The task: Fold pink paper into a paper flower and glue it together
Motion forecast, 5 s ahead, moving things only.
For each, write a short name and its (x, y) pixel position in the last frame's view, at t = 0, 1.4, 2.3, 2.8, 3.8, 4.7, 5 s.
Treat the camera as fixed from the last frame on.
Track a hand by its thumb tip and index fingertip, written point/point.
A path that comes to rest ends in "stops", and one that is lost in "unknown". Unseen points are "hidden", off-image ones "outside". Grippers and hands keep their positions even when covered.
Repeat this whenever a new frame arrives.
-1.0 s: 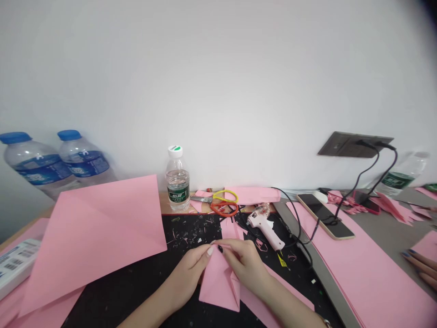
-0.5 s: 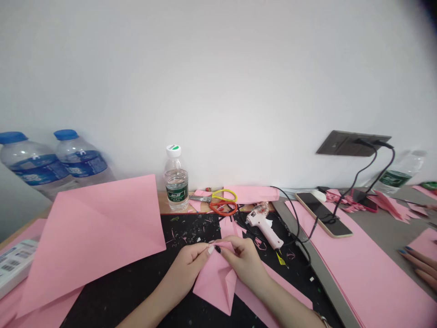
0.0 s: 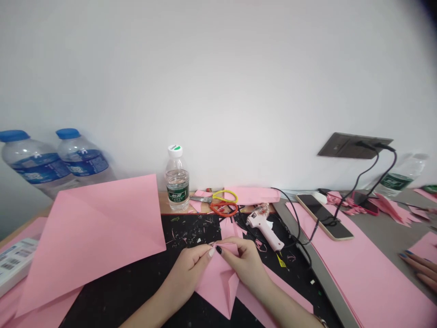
folded pink paper flower: (218, 282) (214, 265) (219, 272) (217, 270) (218, 270) (216, 275) (215, 278)
left hand: (218, 249)/(223, 264) (210, 242)/(218, 244) (222, 267)/(219, 264) (220, 273)/(214, 276) (219, 251)/(224, 260) (220, 270)/(226, 271) (222, 270)/(221, 281)
right hand: (218, 248)/(212, 244) (223, 251)/(221, 225) (223, 253)/(222, 257) (214, 264)/(221, 257) (220, 245)/(207, 241) (219, 253)/(204, 248) (217, 255)/(203, 248)

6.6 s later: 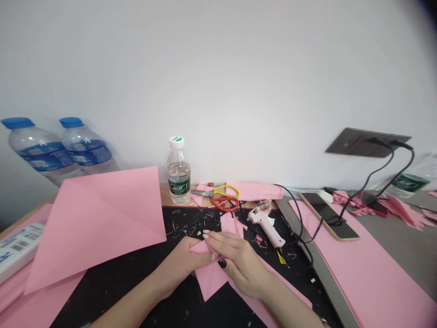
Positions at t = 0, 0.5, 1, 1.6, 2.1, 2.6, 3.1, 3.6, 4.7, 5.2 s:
folded pink paper flower: (208, 271) (208, 267) (219, 295) (215, 281) (208, 240) (215, 245) (213, 247) (214, 252) (218, 242) (217, 249)
left hand: (219, 254)/(218, 262) (219, 253)/(219, 258) (219, 287)/(198, 282) (222, 270)/(204, 277) (209, 238)/(215, 231) (212, 242)/(223, 231) (215, 248)/(217, 249) (210, 242)/(211, 236) (214, 241)/(215, 242) (213, 258)/(218, 253)
right hand: (219, 261)/(203, 239) (218, 261)/(202, 237) (212, 265)/(236, 271) (216, 256)/(235, 268) (225, 239)/(227, 239) (227, 237)/(219, 238) (224, 241)/(216, 246) (223, 238)/(218, 248) (225, 236)/(231, 221) (222, 247)/(225, 258)

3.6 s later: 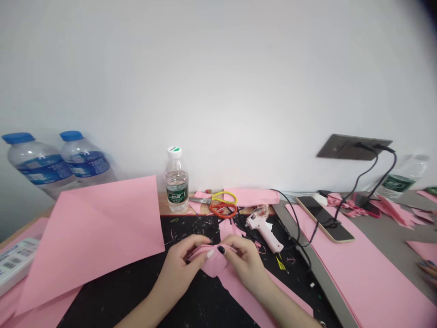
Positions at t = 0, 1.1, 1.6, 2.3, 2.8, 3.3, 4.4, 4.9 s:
folded pink paper flower: (213, 260) (217, 249) (216, 257) (217, 264) (216, 268) (214, 269) (212, 265) (215, 271)
left hand: (209, 250)/(210, 244) (212, 249)/(214, 250) (212, 266)/(217, 261) (219, 275)/(217, 270) (216, 267)/(213, 273) (213, 266)/(210, 276) (207, 258)/(217, 258) (216, 268)/(219, 279)
right hand: (222, 245)/(217, 255) (224, 244)/(229, 228) (221, 255)/(225, 265) (218, 261)/(220, 259) (215, 267)/(215, 264) (214, 269)/(214, 268) (220, 260)/(217, 259) (211, 277)/(210, 273)

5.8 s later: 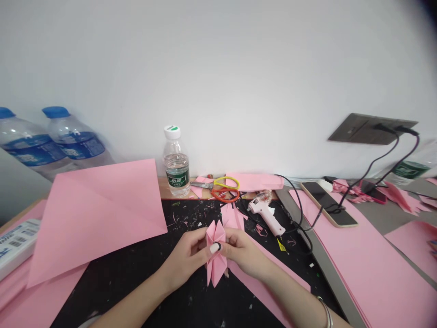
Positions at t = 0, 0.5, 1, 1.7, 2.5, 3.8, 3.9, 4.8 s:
folded pink paper flower: (216, 253) (217, 246) (217, 246) (215, 248) (215, 244) (213, 247) stops
left hand: (221, 244)/(226, 244) (218, 238)/(225, 232) (218, 237)/(225, 237) (217, 233)/(217, 255) (218, 236)/(216, 263) (219, 239)/(212, 256) (219, 240)/(211, 257) (215, 234)/(215, 252)
right hand: (216, 245)/(209, 250) (220, 237)/(211, 241) (220, 236)/(211, 243) (220, 231)/(214, 251) (219, 238)/(216, 264) (214, 244)/(221, 264) (213, 247)/(222, 266) (212, 248)/(214, 265)

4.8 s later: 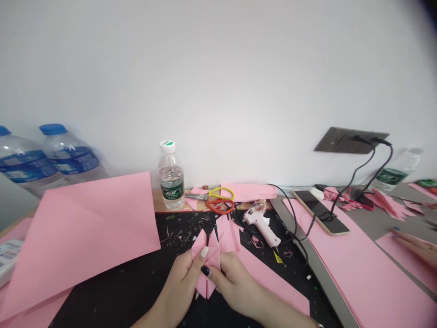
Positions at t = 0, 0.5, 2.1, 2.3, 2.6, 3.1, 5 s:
folded pink paper flower: (206, 263) (208, 267) (212, 275) (212, 274) (212, 272) (208, 268) (218, 247)
left hand: (209, 249)/(209, 269) (211, 255)/(213, 273) (215, 256)/(215, 281) (215, 256)/(214, 282) (216, 255)/(223, 273) (212, 256)/(210, 279) (207, 249)/(213, 249)

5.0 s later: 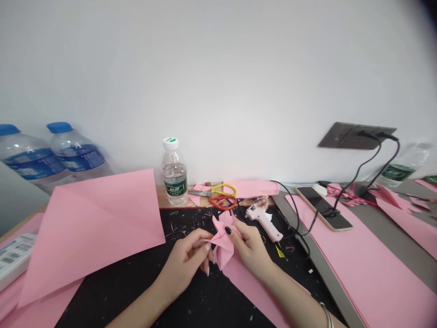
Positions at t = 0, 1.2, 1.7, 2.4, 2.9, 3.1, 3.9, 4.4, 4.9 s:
folded pink paper flower: (221, 241) (208, 228) (216, 234) (210, 238) (212, 246) (212, 246) (206, 251) (211, 247) (212, 248)
left hand: (211, 242)/(217, 242) (197, 236)/(199, 236) (207, 234)/(210, 227) (208, 240)/(202, 244) (215, 247)/(220, 242) (215, 246)/(221, 237) (207, 244)/(221, 231) (206, 232)/(217, 225) (208, 233)/(220, 225)

